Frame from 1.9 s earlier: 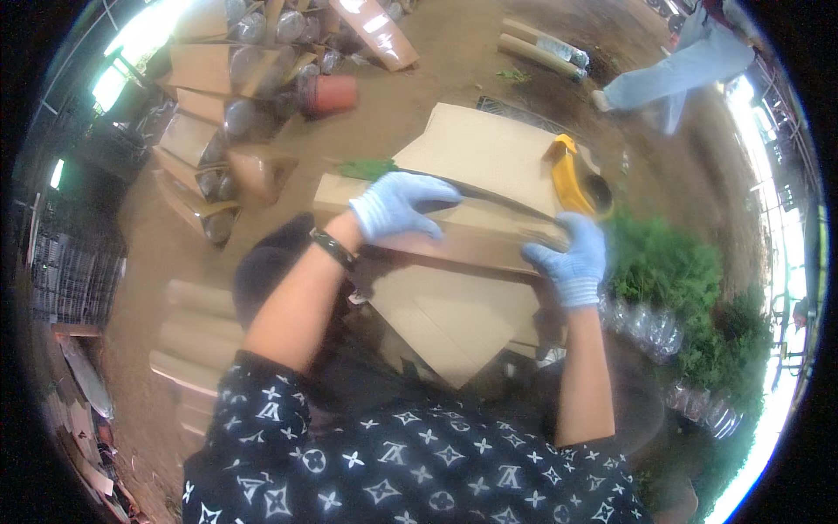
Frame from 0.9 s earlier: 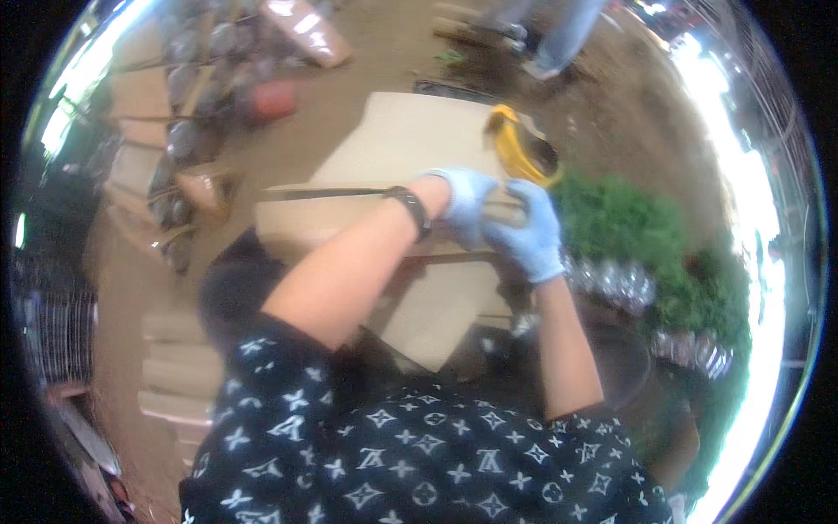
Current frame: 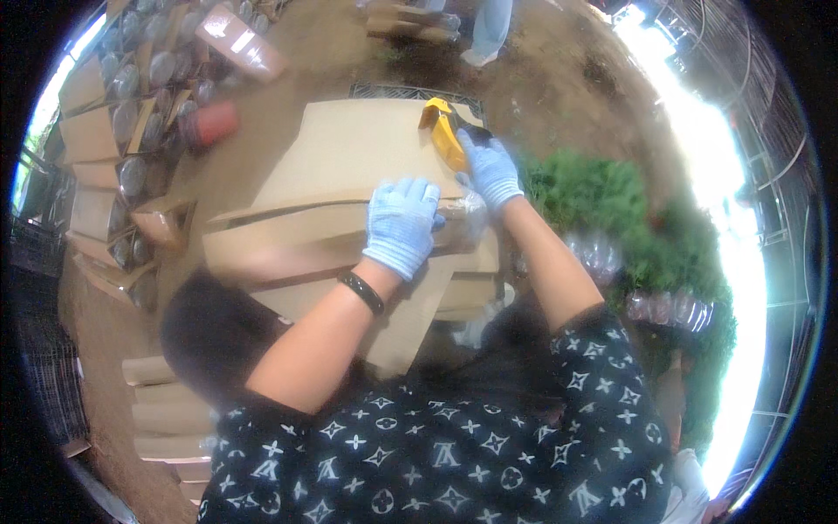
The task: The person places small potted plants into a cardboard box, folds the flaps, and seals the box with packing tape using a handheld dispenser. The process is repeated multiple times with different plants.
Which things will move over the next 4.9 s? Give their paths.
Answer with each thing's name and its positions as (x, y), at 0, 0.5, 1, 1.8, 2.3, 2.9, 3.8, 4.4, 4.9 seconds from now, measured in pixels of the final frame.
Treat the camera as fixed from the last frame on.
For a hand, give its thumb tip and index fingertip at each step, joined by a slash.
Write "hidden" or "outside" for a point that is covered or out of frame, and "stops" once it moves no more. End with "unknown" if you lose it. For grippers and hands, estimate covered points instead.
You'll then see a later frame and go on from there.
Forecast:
yellow tape dispenser: (453, 134) (475, 125) (494, 270) (472, 145) (489, 186) (512, 220) (490, 166) (473, 123) (467, 140)
plant wrapped in cardboard sleeve: (343, 233) (343, 237) (342, 231) (335, 160) (335, 152) (363, 207) (333, 153) (351, 184) (338, 176)
left hand: (438, 219)/(432, 200) (444, 212)/(433, 202) (444, 197)/(442, 187) (409, 171)/(412, 137) (422, 187)/(423, 152) (431, 187)/(430, 157) (430, 156)/(439, 118) (450, 218)/(463, 189) (401, 219)/(403, 213)
right hand: (462, 171)/(459, 133) (484, 94)/(485, 94) (491, 280)/(521, 239) (460, 170)/(482, 137) (476, 223)/(505, 189) (499, 249)/(529, 209) (473, 156)/(483, 148) (468, 166)/(463, 150) (413, 160)/(413, 162)

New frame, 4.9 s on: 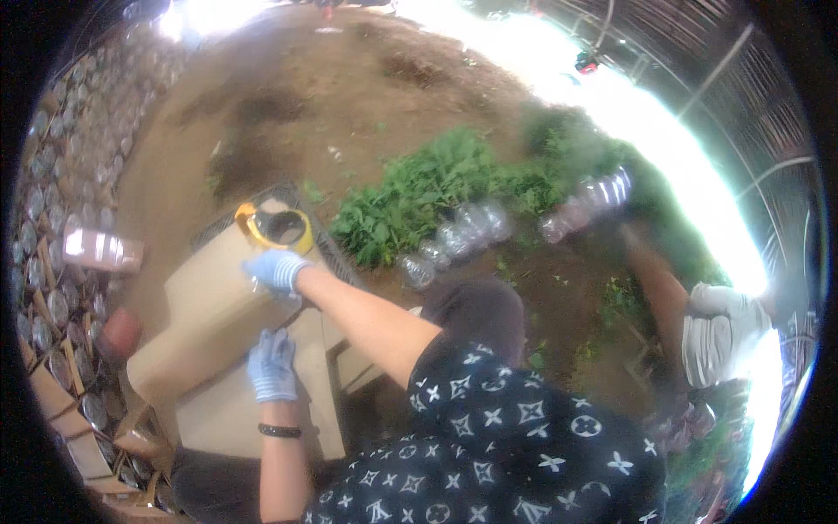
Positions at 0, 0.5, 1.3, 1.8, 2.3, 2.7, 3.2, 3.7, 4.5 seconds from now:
plant wrapped in cardboard sleeve: (209, 334) (169, 330) outside hidden hidden hidden hidden hidden hidden
left hand: (272, 337)/(273, 328) (290, 380)/(282, 356) outside outside (32, 276)/(38, 256) (365, 156)/(392, 143) (297, 103)/(318, 85) (287, 109)/(313, 92) (308, 88)/(342, 64)
right hand: (254, 281)/(258, 280) (287, 387)/(273, 347) (299, 332)/(284, 308) (296, 375)/(282, 346) (206, 417)/(212, 432) (223, 378)/(222, 391) (230, 366)/(227, 378) stops

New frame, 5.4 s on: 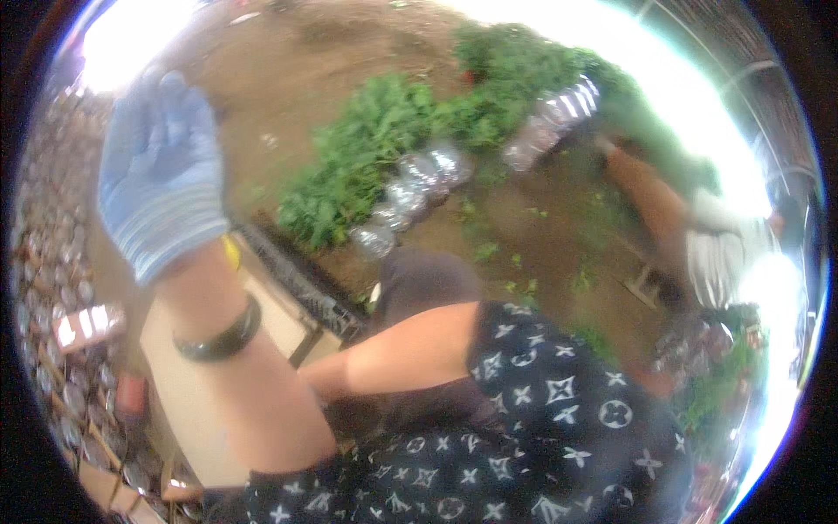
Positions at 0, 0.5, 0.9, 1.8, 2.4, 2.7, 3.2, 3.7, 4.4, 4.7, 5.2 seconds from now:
yellow tape dispenser: (232, 253) (232, 253) (209, 242) (227, 265) (227, 265) (241, 260) (224, 216) (209, 219) stops
creased cardboard sheet: (196, 386) (233, 383) (245, 369) (246, 369) (271, 365) (265, 361) (283, 369) (257, 358) (251, 358) (259, 365) (269, 374)
leafy plant in plastic-wrapped pot: (340, 220) (340, 220) (340, 220) (340, 220) (340, 220) (340, 220) (340, 220) (340, 220) (340, 220) (361, 226) (360, 224)
black plastic crate: (288, 275) (288, 275) (288, 275) (169, 280) (201, 253) stops
left hand: (134, 106)/(142, 81) (159, 410)/(141, 412) (208, 437)/(208, 439) (318, 438)/(290, 396) (327, 441)/(309, 401) (328, 447)/(309, 406) (328, 462)/(324, 447) (300, 435)/(300, 430) (307, 421)/(300, 393) (319, 437)/(309, 413) (342, 455)/(332, 429)
right hand: (227, 409)/(233, 416) (264, 326)/(272, 310) (210, 277)/(199, 245) (165, 274)/(187, 254) (195, 276)/(219, 249) (248, 290)/(247, 261) (237, 214)/(234, 203) (300, 237)/(307, 233) (364, 173)/(373, 160) (389, 247)/(398, 224) (389, 265)/(393, 238)

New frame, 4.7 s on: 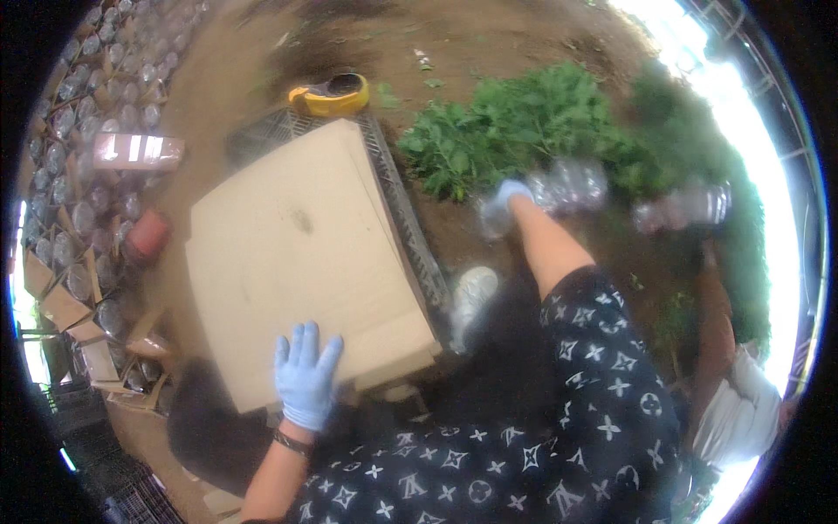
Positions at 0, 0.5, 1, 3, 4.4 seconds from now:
yellow tape dispenser: (331, 96) (331, 96) (331, 96) (331, 96) (370, 88)
creased cardboard sheet: (304, 262) (303, 262) (277, 278) (315, 270) (321, 267)
leafy plant in plastic-wrapped pot: (471, 183) (469, 180) (446, 80) (330, 299) (331, 266)
left hand: (329, 365)/(334, 339) (340, 392)/(347, 364) (308, 353)/(311, 339) (394, 314)/(384, 308) (399, 265)/(394, 263)
right hand: (486, 217)/(504, 201) (474, 233)/(490, 210) (488, 163)/(485, 120) (459, 317)/(412, 246) (389, 103)/(396, 85)

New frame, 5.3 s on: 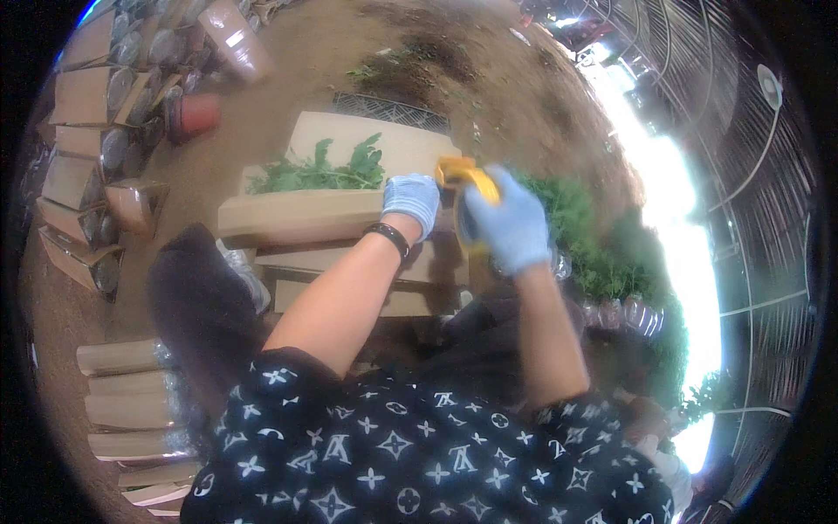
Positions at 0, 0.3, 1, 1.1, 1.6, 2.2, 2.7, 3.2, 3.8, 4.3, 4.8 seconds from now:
yellow tape dispenser: (471, 194) (472, 243) (473, 267) (457, 237) (478, 132) (443, 154) stops
creased cardboard sheet: (343, 210) (334, 190) (323, 187) (319, 182) (330, 197) (339, 220) (340, 208) (309, 212) (339, 219) (359, 236) (349, 230)
leafy plant in plastic-wrapped pot: (351, 173) (361, 157) (451, 184) (452, 182) (347, 164) (353, 184) (332, 179) hidden hidden hidden hidden
left hand: (424, 203)/(424, 200) (410, 216)/(409, 197) (409, 206)/(408, 187) (408, 201)/(411, 181) (406, 216)/(400, 203) (340, 199)/(336, 197) (293, 179)/(271, 177) (390, 187)/(387, 186) (324, 205)/(304, 210) (403, 241)/(426, 197) (386, 223)/(395, 193)
right hand: (469, 192)/(482, 176) (469, 256)/(487, 231) (463, 289)/(488, 258) (451, 240)/(466, 221) (486, 168)/(486, 142) (407, 253)/(420, 199) (398, 186)/(408, 185) (433, 184)/(432, 175) (431, 188)/(427, 191) (406, 199)/(409, 199) (388, 202)/(397, 196)

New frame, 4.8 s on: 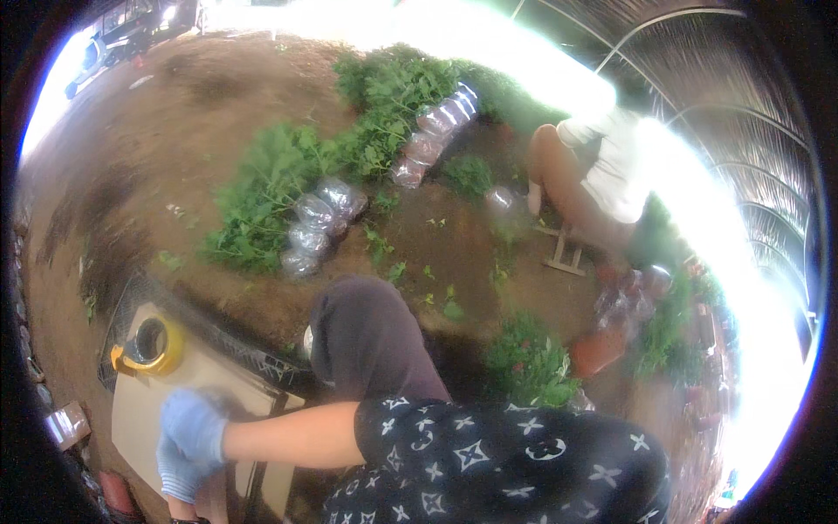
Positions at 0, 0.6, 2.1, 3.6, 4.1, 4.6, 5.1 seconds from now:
yellow tape dispenser: (149, 346) (149, 346) (149, 346) (159, 310) (232, 393) (221, 390) (143, 342)
creased cardboard sheet: (216, 491) (215, 479) (224, 467) (215, 475) (208, 464) (188, 472) (157, 445)
leafy plant in plastic-wrapped pot: hidden hidden hidden (215, 362) (197, 352) (181, 342) hidden
left hand: (211, 449)/(185, 417) (209, 456)/(181, 428) (201, 453)/(162, 423) (246, 406)/(199, 398) (234, 389)/(196, 384) (209, 396)/(187, 374) (173, 372)/(140, 355)
right hand: (190, 445)/(185, 430) (208, 458)/(190, 435) (209, 445)/(186, 418) (135, 311)/(130, 292) (205, 397)/(193, 359) (249, 407)/(223, 370) (134, 353)/(132, 319)

